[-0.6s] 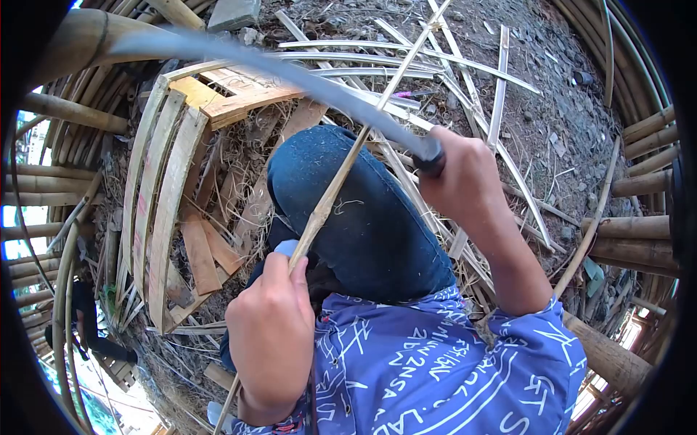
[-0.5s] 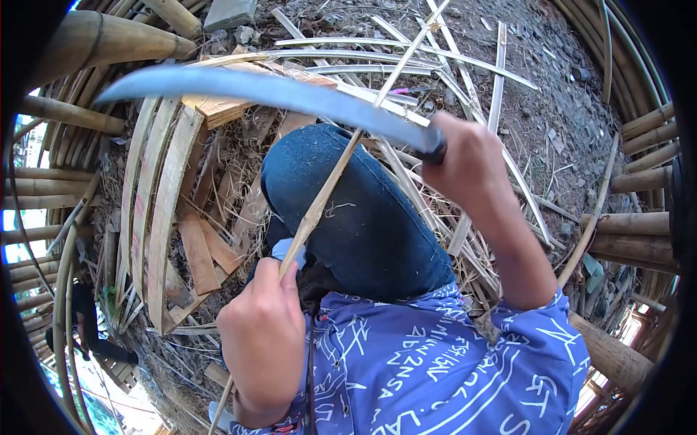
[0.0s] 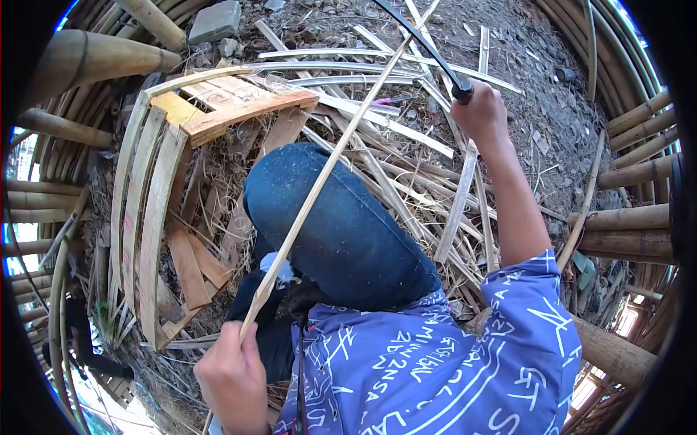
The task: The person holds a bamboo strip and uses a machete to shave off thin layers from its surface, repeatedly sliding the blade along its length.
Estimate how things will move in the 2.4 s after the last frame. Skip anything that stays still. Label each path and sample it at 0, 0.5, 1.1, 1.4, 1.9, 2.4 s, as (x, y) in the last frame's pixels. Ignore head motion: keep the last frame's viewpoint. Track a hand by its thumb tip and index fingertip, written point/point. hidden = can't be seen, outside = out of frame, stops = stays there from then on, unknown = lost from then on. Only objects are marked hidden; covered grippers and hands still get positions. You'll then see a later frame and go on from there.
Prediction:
machete with a black handle: (416, 36) (465, 45) (383, 61) (189, 195) (208, 194) (272, 86)
long thin bamboo strip: (318, 187) (314, 186) (295, 201) (302, 185) (311, 172) (307, 182)
left hand: (250, 325)/(243, 334) (219, 371)/(217, 367) (225, 342)/(219, 349) (259, 276)/(251, 292) (274, 252)/(261, 272) (276, 252)/(266, 274)
right hand: (461, 93)/(462, 93) (479, 79)/(482, 80) (427, 155)/(427, 152) (351, 238)/(354, 220) (364, 200)/(373, 180) (401, 174)/(402, 165)

